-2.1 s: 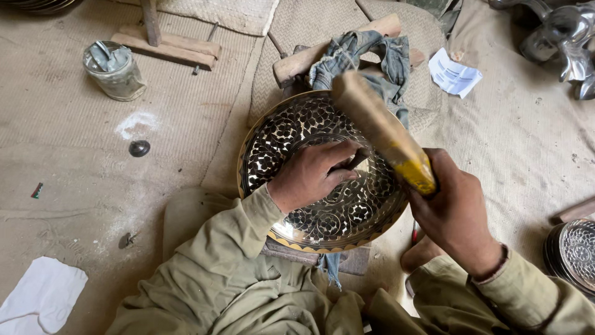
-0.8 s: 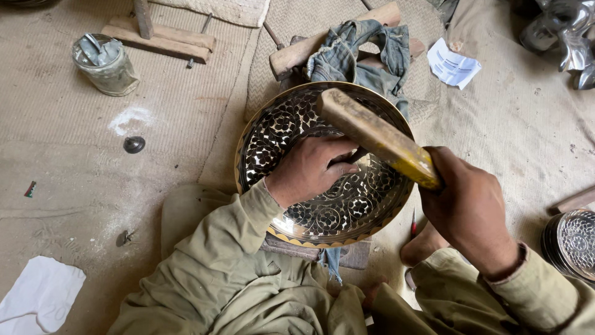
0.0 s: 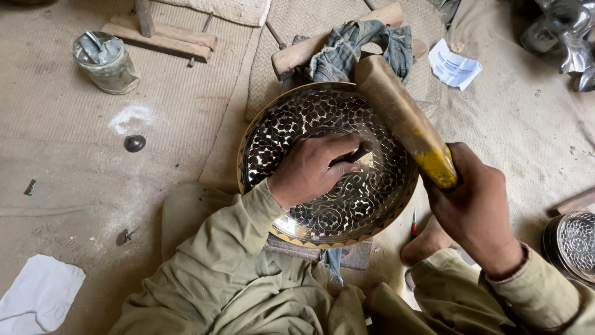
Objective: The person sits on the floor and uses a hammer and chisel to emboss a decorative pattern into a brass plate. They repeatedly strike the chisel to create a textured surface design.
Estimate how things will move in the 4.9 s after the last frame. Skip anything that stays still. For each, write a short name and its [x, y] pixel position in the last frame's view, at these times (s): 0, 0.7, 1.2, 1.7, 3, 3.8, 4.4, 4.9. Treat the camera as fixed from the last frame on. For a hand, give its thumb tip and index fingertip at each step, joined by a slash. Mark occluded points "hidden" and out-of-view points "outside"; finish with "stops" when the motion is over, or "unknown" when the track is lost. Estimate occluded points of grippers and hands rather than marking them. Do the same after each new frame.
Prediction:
wooden mallet stick with yellow handle: [407, 122] [377, 142] [386, 134] [391, 129] [393, 133] [384, 136] [384, 136] [388, 129]
left hand: [358, 169]/[366, 144] [358, 168]/[360, 146] [356, 166]/[357, 145] [356, 163]/[356, 142] [355, 164]/[359, 143] [354, 163]/[356, 144] [353, 161]/[356, 137] [352, 161]/[353, 142]

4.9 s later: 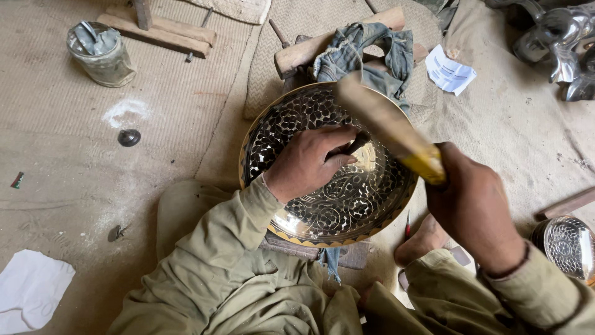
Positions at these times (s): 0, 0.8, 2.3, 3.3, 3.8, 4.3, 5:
wooden mallet stick with yellow handle: [391, 129] [387, 133] [386, 134] [388, 131] [401, 124] [402, 119] [413, 113]
small dark metal chisel: [355, 145] [353, 145] [352, 145] [350, 142] [352, 142] [356, 138] [351, 134]
left hand: [355, 160]/[356, 141] [354, 157]/[360, 135] [354, 159]/[363, 135] [356, 158]/[362, 128] [354, 156]/[362, 130] [357, 156]/[360, 133] [355, 152]/[361, 126]
right hand: [425, 174]/[429, 155] [423, 170]/[429, 158] [425, 172]/[432, 160] [422, 171]/[431, 158] [427, 169]/[435, 157] [421, 167]/[432, 159] [416, 163]/[428, 152]

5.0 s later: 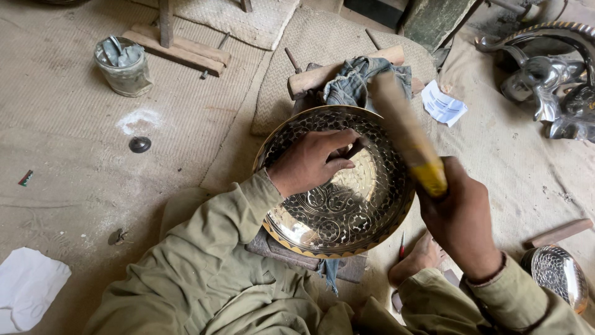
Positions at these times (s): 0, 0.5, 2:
wooden mallet stick with yellow handle: [409, 136] [393, 131] [383, 133]
small dark metal chisel: [352, 151] [339, 144] [341, 145]
left hand: [356, 167]/[362, 144] [347, 158]/[342, 130] [344, 161]/[343, 138]
right hand: [411, 180]/[422, 171] [415, 174]/[427, 155] [423, 173]/[422, 157]

